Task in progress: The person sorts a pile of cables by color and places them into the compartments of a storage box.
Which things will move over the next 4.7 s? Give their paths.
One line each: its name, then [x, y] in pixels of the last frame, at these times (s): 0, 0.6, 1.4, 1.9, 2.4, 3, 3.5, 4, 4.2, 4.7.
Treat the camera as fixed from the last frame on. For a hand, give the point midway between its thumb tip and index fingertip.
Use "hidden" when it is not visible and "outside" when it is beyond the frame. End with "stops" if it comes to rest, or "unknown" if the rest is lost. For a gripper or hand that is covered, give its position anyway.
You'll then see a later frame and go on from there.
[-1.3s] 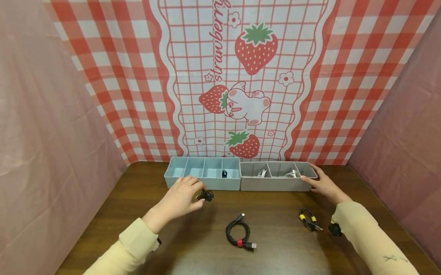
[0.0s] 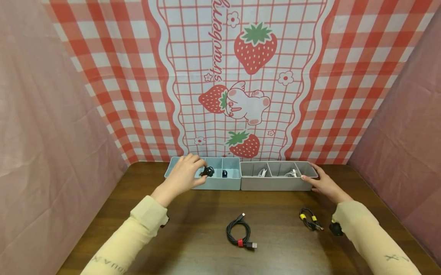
left hand: [211, 171] [214, 167] [212, 169] [213, 169] [213, 170] [211, 170] [211, 168] [216, 168] [218, 169] [223, 174]

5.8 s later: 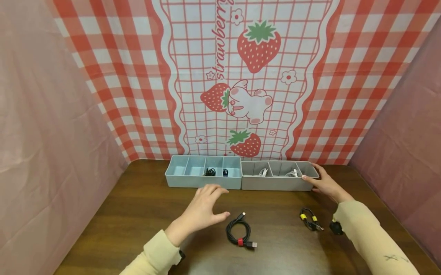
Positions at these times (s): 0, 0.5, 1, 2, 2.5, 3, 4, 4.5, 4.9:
black cable with red tie: [239, 231] [239, 231] [239, 231] [240, 231] [238, 232] [239, 228] [238, 228] [235, 227] [230, 218]
left hand: [233, 202] [238, 217] [241, 226] [240, 232] [240, 231] [236, 233] [238, 222] [237, 219] [232, 211]

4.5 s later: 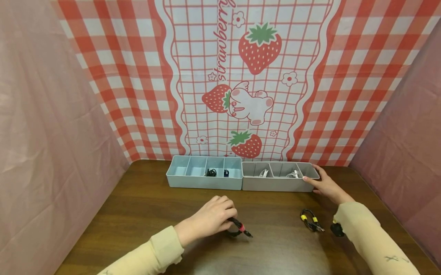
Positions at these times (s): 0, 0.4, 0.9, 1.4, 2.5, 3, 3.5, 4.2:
black cable with red tie: [236, 227] [230, 218] [223, 206] [217, 193] [203, 165] [199, 161] [197, 160] [195, 164]
left hand: [238, 219] [232, 211] [225, 199] [219, 187] [207, 159] [203, 155] [201, 154] [198, 158]

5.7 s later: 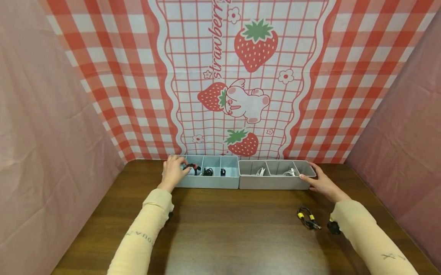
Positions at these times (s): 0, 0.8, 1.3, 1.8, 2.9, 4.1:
left hand: [194, 166] [193, 165] [197, 165] [201, 167] [219, 174] [267, 202]

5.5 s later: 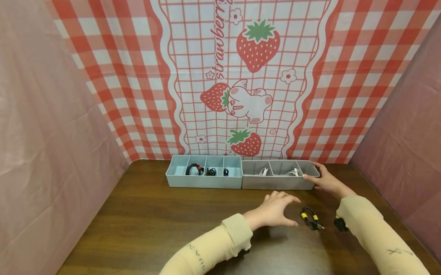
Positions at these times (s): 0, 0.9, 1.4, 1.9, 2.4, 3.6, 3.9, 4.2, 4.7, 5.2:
black cable with yellow ties: [311, 218] [311, 218] [311, 218] [311, 220] [310, 223] [290, 228] [285, 225] [282, 222] [277, 219] [273, 211]
left hand: [302, 212] [309, 217] [315, 218] [315, 221] [311, 221] [294, 226] [290, 223] [287, 222] [282, 219] [278, 211]

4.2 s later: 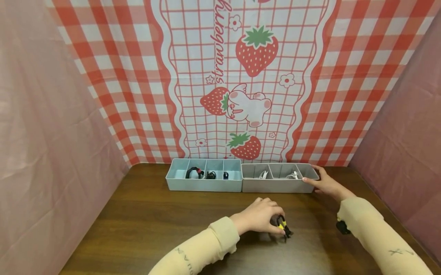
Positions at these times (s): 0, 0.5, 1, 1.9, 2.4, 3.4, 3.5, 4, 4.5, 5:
black cable with yellow ties: [282, 225] [278, 223] [273, 214] [253, 191] [242, 181] [218, 160] [215, 158] [203, 153] [193, 151] [182, 154]
left hand: [287, 225] [283, 222] [278, 214] [258, 191] [247, 181] [224, 160] [221, 159] [209, 153] [199, 152] [188, 155]

